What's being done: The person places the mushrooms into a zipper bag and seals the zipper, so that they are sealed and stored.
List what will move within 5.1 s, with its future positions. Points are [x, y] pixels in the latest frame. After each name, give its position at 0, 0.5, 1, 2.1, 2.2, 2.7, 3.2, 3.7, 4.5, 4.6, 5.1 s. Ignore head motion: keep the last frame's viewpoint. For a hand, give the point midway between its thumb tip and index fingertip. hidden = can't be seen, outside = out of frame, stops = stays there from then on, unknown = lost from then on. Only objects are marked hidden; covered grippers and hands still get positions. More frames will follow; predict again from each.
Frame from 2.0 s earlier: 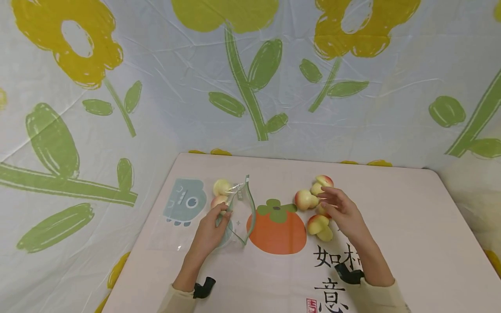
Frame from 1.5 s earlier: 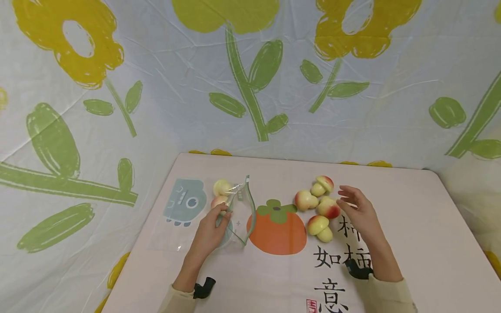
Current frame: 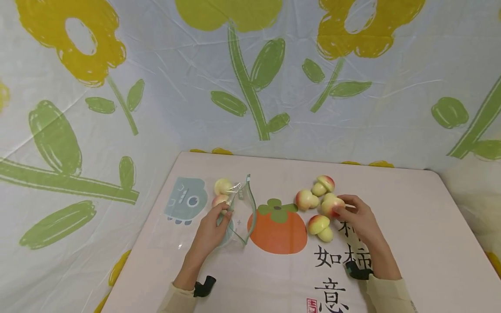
yellow and red toy mushroom: [332, 205] [326, 203] [302, 203] [249, 204] [247, 204] [242, 207] [239, 201] [236, 200] [230, 199] [230, 199] [226, 200]
right hand: [338, 203] [333, 201] [307, 203] [250, 204] [248, 205] [245, 207] [247, 204] [249, 203] [246, 204] [245, 205] [243, 207]

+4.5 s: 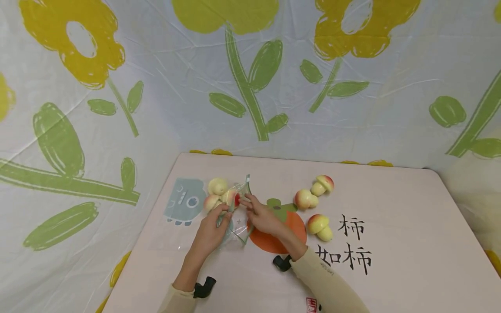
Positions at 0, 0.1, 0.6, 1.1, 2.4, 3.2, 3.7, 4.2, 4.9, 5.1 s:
yellow and red toy mushroom: [319, 227] [319, 227] [319, 227] [319, 227] [319, 227] [319, 227] [319, 226] [319, 226] [316, 222] [312, 218]
right hand: [246, 204] [245, 205] [243, 207] [248, 208] [302, 199] [325, 214] [323, 223] [322, 222] [320, 221] [317, 217]

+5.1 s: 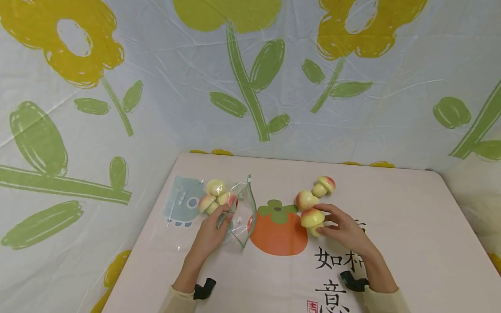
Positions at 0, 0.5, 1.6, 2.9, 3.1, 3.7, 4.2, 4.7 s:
yellow and red toy mushroom: [313, 221] [293, 215] [251, 202] [244, 205] [242, 205] [227, 202] stops
right hand: [317, 219] [296, 212] [254, 196] [246, 201] [245, 201] [244, 204] [257, 202] [263, 203]

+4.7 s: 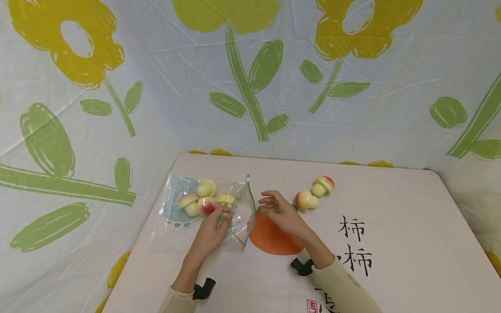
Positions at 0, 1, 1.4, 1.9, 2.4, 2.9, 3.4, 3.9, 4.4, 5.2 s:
yellow and red toy mushroom: [323, 185] [323, 185] [323, 185] [323, 185] [323, 185] [321, 186] [322, 186] [322, 185] [321, 180] [293, 186]
right hand: [262, 203] [294, 195] [313, 186] [329, 176] [332, 174] [330, 178] [330, 179] [330, 179] [330, 174] [299, 181]

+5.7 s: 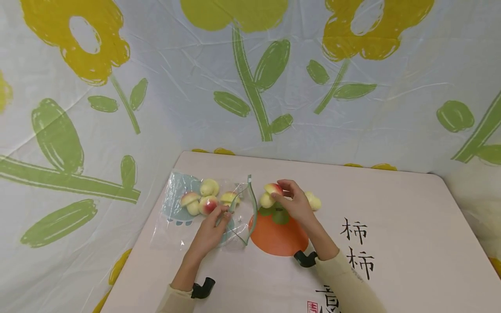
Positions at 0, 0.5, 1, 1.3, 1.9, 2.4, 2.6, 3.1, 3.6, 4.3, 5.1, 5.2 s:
yellow and red toy mushroom: [272, 195] [252, 203] [249, 207] [248, 208] [238, 203] [230, 201] [228, 200] stops
right hand: [276, 189] [256, 196] [252, 200] [252, 200] [251, 201] [247, 203] [246, 205] [248, 206] [259, 203] [277, 201] [314, 195] [318, 193]

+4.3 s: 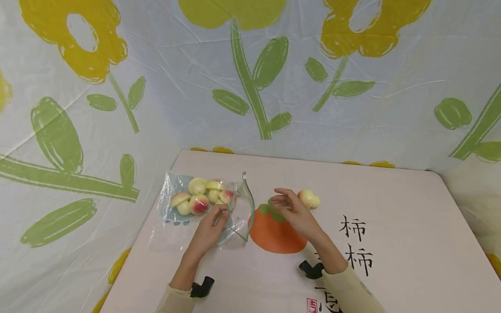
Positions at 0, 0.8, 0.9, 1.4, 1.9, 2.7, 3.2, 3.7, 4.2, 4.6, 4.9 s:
right hand: [276, 199] [313, 192] [317, 191] [324, 189] [319, 194] [315, 198] [315, 200] [314, 199] [314, 200] [312, 200] [306, 199]

